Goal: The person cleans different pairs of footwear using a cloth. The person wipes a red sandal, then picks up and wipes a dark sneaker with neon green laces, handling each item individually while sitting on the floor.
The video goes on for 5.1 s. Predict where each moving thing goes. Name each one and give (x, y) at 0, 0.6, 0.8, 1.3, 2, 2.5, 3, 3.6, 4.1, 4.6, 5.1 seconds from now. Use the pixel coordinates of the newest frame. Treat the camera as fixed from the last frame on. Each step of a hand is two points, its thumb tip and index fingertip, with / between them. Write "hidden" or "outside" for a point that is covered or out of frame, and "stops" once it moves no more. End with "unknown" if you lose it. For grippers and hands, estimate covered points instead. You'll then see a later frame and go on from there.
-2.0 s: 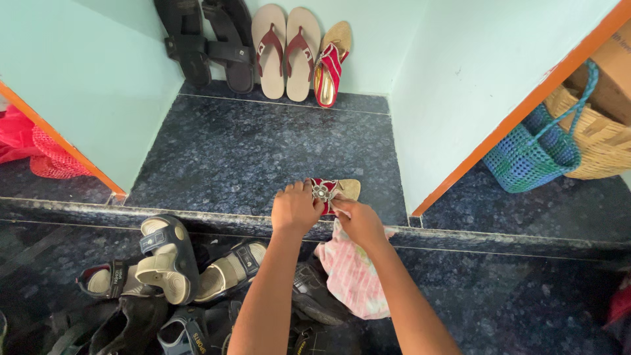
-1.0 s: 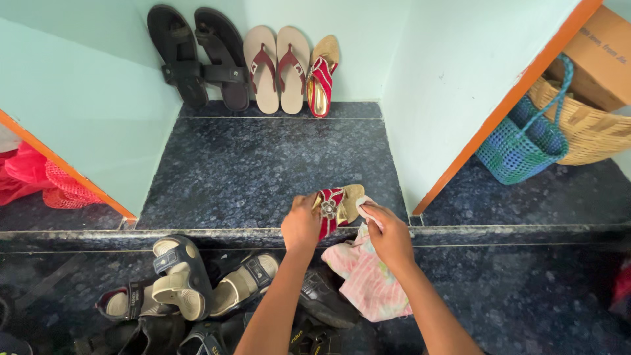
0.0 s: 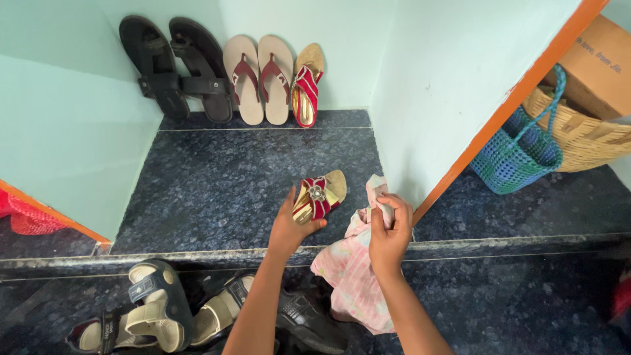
red and gold sandal with flower ornament: (318, 197) (332, 200) stops
pink patterned cloth: (353, 271) (348, 274) (346, 277) (347, 283) (349, 284) stops
left hand: (326, 224)/(291, 187) (328, 226)/(310, 200) stops
right hand: (376, 208)/(379, 199) (336, 221)/(347, 193) (341, 227)/(338, 201) (344, 233)/(334, 206) (351, 229)/(347, 206) (349, 233)/(341, 210) (341, 238)/(331, 214) (342, 237)/(331, 210) (332, 240)/(318, 214) (342, 236)/(331, 208) (349, 233)/(342, 207)

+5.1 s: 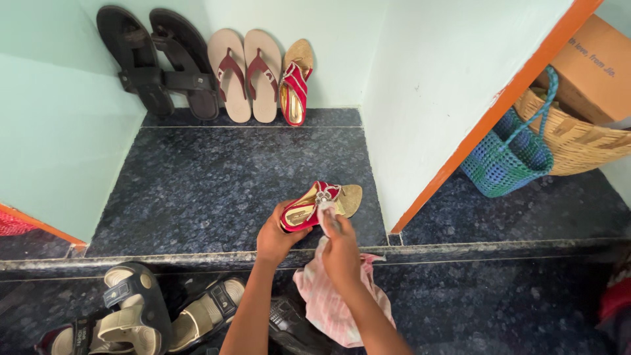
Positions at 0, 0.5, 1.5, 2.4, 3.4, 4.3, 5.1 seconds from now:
pink patterned cloth: (333, 294) (334, 293) (328, 297) (337, 281) (331, 296) (332, 293) (328, 297)
left hand: (312, 230)/(296, 204) (313, 230)/(298, 205) (308, 216)/(304, 202) (299, 229)/(317, 211) (289, 237)/(304, 215) (287, 233)/(303, 211) (304, 232)/(291, 202)
right hand: (332, 239)/(325, 212) (333, 239)/(322, 213) (328, 240)/(319, 212) (359, 223)/(356, 189) (319, 236)/(308, 211) (333, 230)/(323, 201) (314, 239)/(295, 218)

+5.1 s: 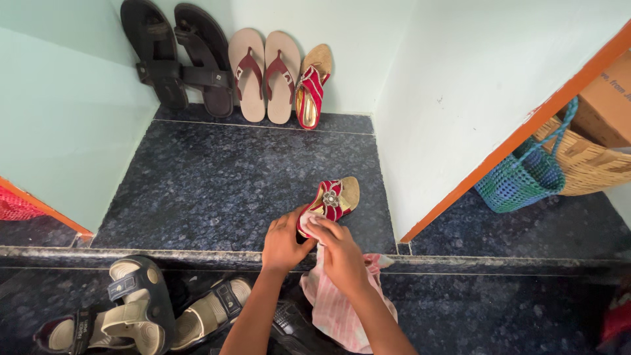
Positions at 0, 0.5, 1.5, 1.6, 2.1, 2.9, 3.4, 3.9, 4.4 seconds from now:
pink patterned cloth: (340, 304) (340, 305) (342, 291) (342, 290) (341, 304) (340, 306) (339, 308) (339, 309) (341, 288)
left hand: (317, 236)/(305, 205) (317, 239)/(308, 208) (315, 225)/(296, 199) (314, 224)/(299, 201) (307, 221)/(302, 202) (306, 216)/(302, 203) (306, 215)/(302, 201) (310, 218)/(301, 203) (311, 231)/(304, 192)
right hand: (328, 244)/(311, 222) (331, 244)/(313, 222) (361, 229)/(359, 207) (367, 229)/(365, 206) (326, 248)/(314, 219) (329, 247)/(321, 220) (324, 250)/(310, 228) (328, 250)/(317, 226) (369, 230)/(366, 205)

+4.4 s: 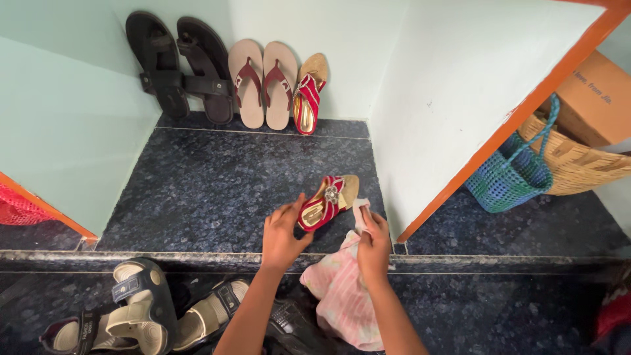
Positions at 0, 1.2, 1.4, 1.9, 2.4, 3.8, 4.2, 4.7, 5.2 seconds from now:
red and gold sandal with flower ornament: (328, 200) (324, 203) (326, 196) (320, 167) (296, 104) (260, 114) (260, 114) (260, 114) hidden
pink patterned cloth: (342, 291) (345, 300) (347, 300) (347, 290) (354, 258) stops
left hand: (311, 233)/(302, 195) (320, 254)/(317, 226) (332, 233)/(321, 220) (319, 194)/(313, 195) (324, 115)/(319, 112) (327, 143)/(324, 135) (318, 176)/(312, 162) (223, 236)/(208, 229) (86, 313)/(61, 316)
right hand: (367, 231)/(363, 207) (360, 240)/(351, 215) (363, 237)/(353, 215) (342, 207)/(343, 192) (338, 114)/(340, 110) (352, 129)/(357, 118) (330, 177)/(331, 168) (222, 242)/(217, 229) outside

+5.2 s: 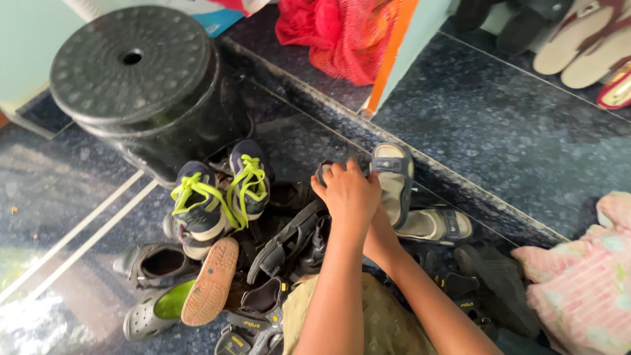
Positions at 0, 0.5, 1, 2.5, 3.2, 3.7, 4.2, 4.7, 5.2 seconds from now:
pink patterned cloth: (587, 286) (587, 286) (587, 286) (587, 286) (587, 286) (525, 295) (535, 289) (527, 291) (532, 285)
dark sneaker with neon green laces: (248, 179) (248, 179) (250, 177) (345, 125) (522, 199) (538, 187) (533, 190) (529, 203) (532, 201)
left hand: (373, 175)/(352, 165) (302, 160)/(264, 149) (279, 153)/(267, 149) (345, 145)/(324, 129) (543, 199)/(533, 179) (577, 215)/(563, 175) (577, 216)/(564, 176) (564, 220)/(560, 183) (583, 220)/(562, 182)
right hand: (342, 217)/(342, 196) (304, 214)/(300, 201) (311, 208)/(308, 195) (365, 169)/(359, 155) (558, 243)/(568, 221) (594, 248)/(626, 221) outside (630, 244)/outside outside

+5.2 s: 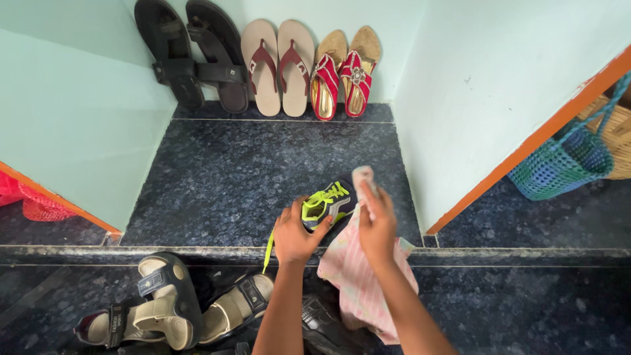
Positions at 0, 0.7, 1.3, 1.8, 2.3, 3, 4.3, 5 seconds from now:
pink patterned cloth: (363, 271) (365, 276) (364, 277) (362, 277) (360, 279) (362, 278) (360, 284) (358, 285)
right hand: (363, 206)/(359, 182) (378, 211)/(377, 182) (367, 218)/(374, 190) (372, 215)/(372, 198) (354, 218)/(352, 204) (375, 211)/(373, 188) (362, 217)/(369, 194) (361, 221)/(368, 195)

